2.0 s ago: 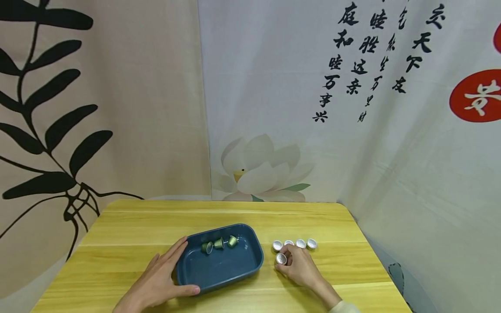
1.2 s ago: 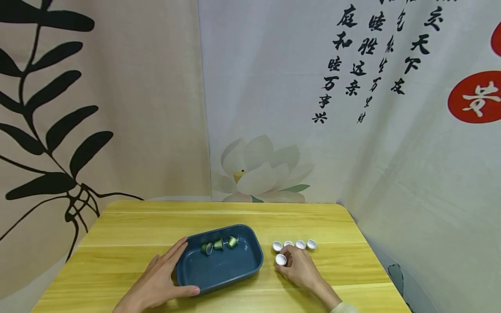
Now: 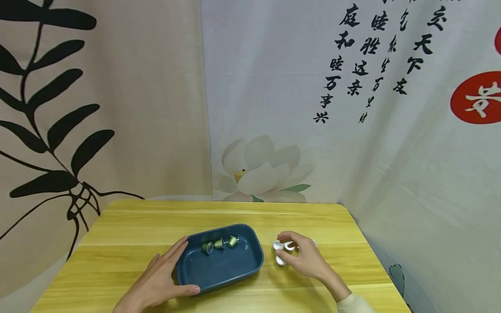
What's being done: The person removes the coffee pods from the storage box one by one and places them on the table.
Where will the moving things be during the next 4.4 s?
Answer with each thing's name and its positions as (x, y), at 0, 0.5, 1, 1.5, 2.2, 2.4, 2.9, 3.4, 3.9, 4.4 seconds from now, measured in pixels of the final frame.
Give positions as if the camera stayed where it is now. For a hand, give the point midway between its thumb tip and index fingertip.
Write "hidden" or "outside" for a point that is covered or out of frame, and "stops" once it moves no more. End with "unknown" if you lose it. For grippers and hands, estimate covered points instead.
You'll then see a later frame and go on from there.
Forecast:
right hand: (271, 244) (252, 239) (236, 242) (230, 242) (227, 244) (227, 244) (229, 245) (230, 245) (231, 244) (234, 242)

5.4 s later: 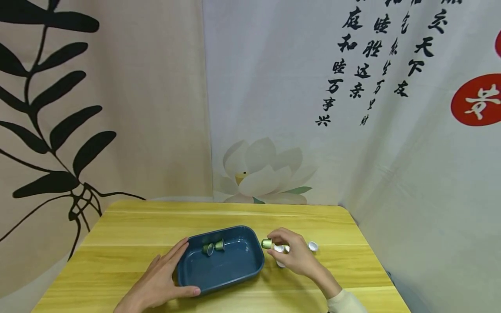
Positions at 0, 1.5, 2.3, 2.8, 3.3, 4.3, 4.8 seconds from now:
green coffee pod with white top: (267, 243) (302, 262) stops
right hand: (262, 245) (292, 262) stops

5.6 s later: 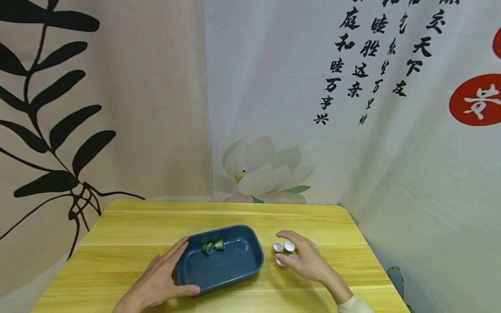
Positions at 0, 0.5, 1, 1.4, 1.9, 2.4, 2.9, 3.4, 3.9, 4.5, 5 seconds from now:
green coffee pod with white top: (219, 244) (219, 244) (219, 244) (219, 244) (219, 244) (219, 244) (216, 246) (222, 255) (226, 258) (226, 253) (229, 252)
right hand: (271, 245) (251, 240) (237, 240) (227, 241) (219, 243) (215, 247) (214, 250) (216, 261) (221, 261) (220, 254) (223, 252)

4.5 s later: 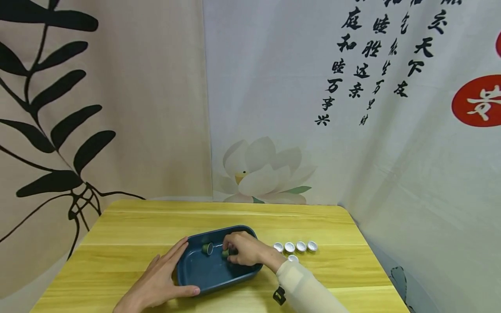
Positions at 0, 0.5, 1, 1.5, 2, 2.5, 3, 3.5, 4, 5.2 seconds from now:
green coffee pod with white top: (226, 253) (229, 252) (232, 250) (236, 252) (235, 244) (239, 248) (243, 246) (253, 246) (267, 243) (310, 251)
right hand: (221, 254) (223, 252) (226, 250) (229, 252) (229, 245) (232, 250) (235, 248) (245, 247) (260, 244) (302, 251)

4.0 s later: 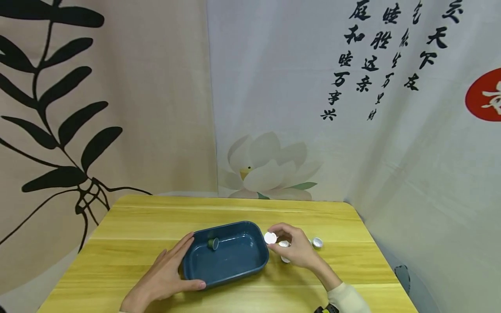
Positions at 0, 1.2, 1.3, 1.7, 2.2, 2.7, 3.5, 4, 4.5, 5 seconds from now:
green coffee pod with white top: (270, 238) (314, 247) (316, 249) (312, 252) (311, 254) (313, 257) (312, 258) (312, 258) (312, 257) (308, 256)
right hand: (263, 239) (305, 247) (307, 248) (305, 253) (303, 256) (305, 258) (304, 258) (304, 258) (308, 255) (305, 246)

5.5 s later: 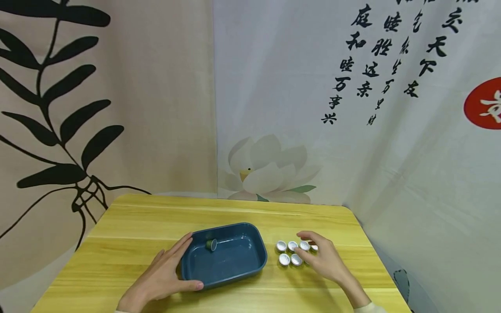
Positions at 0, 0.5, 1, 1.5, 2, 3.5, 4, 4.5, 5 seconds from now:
right hand: (290, 242) (274, 236) (258, 237) (239, 241) (224, 243) (205, 250) (206, 254) (213, 255) (214, 253)

